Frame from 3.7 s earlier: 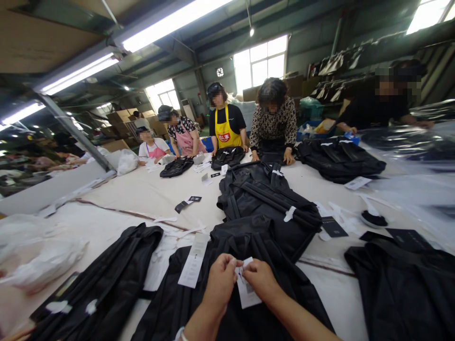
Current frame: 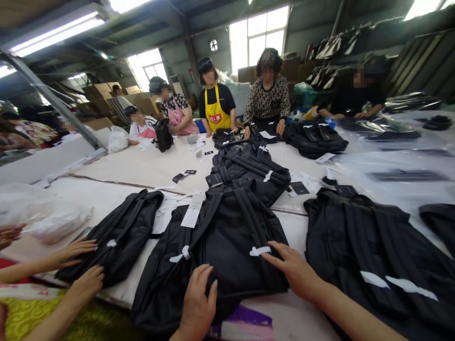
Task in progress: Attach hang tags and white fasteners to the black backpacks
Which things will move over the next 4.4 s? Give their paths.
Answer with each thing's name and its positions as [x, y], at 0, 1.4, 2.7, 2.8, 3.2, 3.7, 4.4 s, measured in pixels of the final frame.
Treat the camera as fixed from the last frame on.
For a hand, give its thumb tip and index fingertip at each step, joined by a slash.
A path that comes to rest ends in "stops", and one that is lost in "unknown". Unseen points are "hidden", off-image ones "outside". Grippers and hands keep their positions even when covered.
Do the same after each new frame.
black backpack with white fasteners: [231, 244] [258, 228] [245, 234] [238, 238] [232, 254] [223, 259] [209, 258]
left hand: [213, 281]/[213, 268] [265, 225]/[252, 201] [270, 248]/[274, 241] [273, 253]/[277, 246] [227, 280]/[229, 258] [163, 268]/[165, 285] [166, 286]/[173, 284]
right hand: [284, 264]/[267, 251] [267, 221]/[263, 222] [279, 251]/[274, 237] [280, 252]/[276, 246] [285, 272]/[276, 270] [284, 278]/[284, 272] [271, 283]/[271, 275]

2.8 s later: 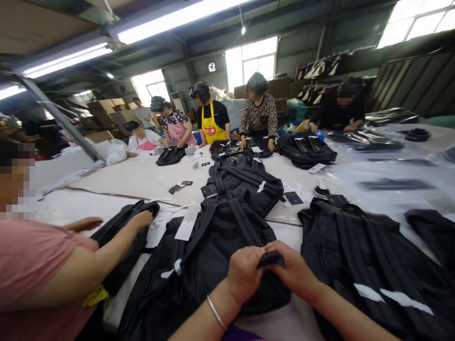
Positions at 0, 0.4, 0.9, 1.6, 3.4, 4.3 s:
black backpack with white fasteners: [227, 248] [228, 261] [224, 265] [215, 261] [228, 254] [209, 268]
left hand: [265, 265]/[269, 257] [218, 295]/[221, 271] [155, 284]/[156, 303] [156, 303]/[164, 301] [199, 276]/[209, 267] unknown
right hand: [271, 264]/[268, 257] [279, 286]/[270, 284] [279, 294]/[281, 288] [265, 298]/[265, 289] [242, 299]/[242, 298] [231, 323]/[220, 295]

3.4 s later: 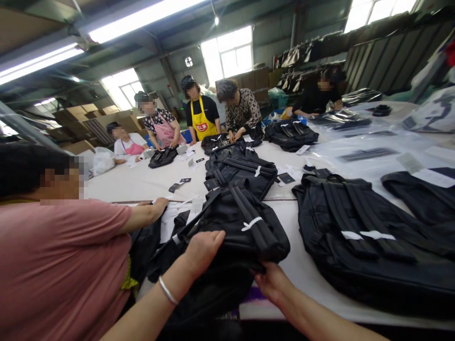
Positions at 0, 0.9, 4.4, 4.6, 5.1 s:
black backpack with white fasteners: [238, 227] [222, 244] [362, 201] [364, 191] [376, 213]
right hand: [256, 258]/[256, 259] [250, 278]/[237, 261] unknown

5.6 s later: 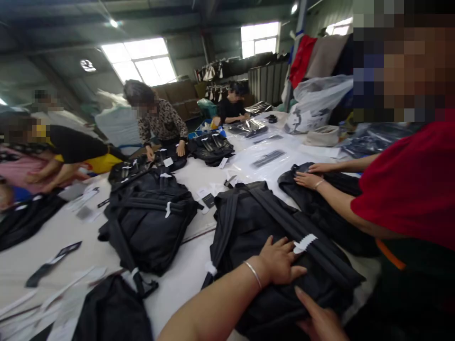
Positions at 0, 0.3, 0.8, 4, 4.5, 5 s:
black backpack with white fasteners: [277, 256] [272, 261] [272, 257] [281, 268] [281, 257] [282, 259]
left hand: [308, 276]/[305, 255] [220, 249]/[219, 244] [234, 301]/[234, 306] [217, 276]/[221, 292] [221, 273]/[228, 282] [198, 268]/[199, 270]
right hand: [296, 286]/[292, 281] [296, 291]/[295, 284] [292, 292]/[293, 286] [228, 265]/[219, 261] [233, 274]/[223, 279] [239, 280]/[233, 288]

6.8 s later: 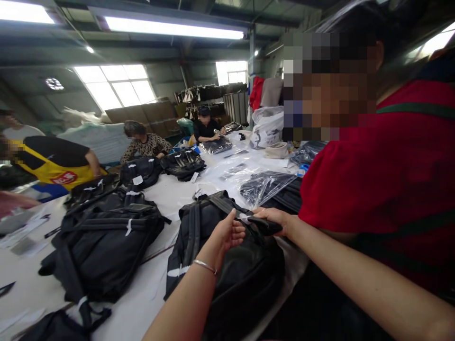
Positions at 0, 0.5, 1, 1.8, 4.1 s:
black backpack with white fasteners: [224, 260] [222, 261] [219, 260] [218, 263] [212, 245]
right hand: [252, 220]/[250, 221] [245, 222]/[249, 225] [247, 221]/[251, 225] [246, 224]/[248, 223] [223, 281]/[207, 270]

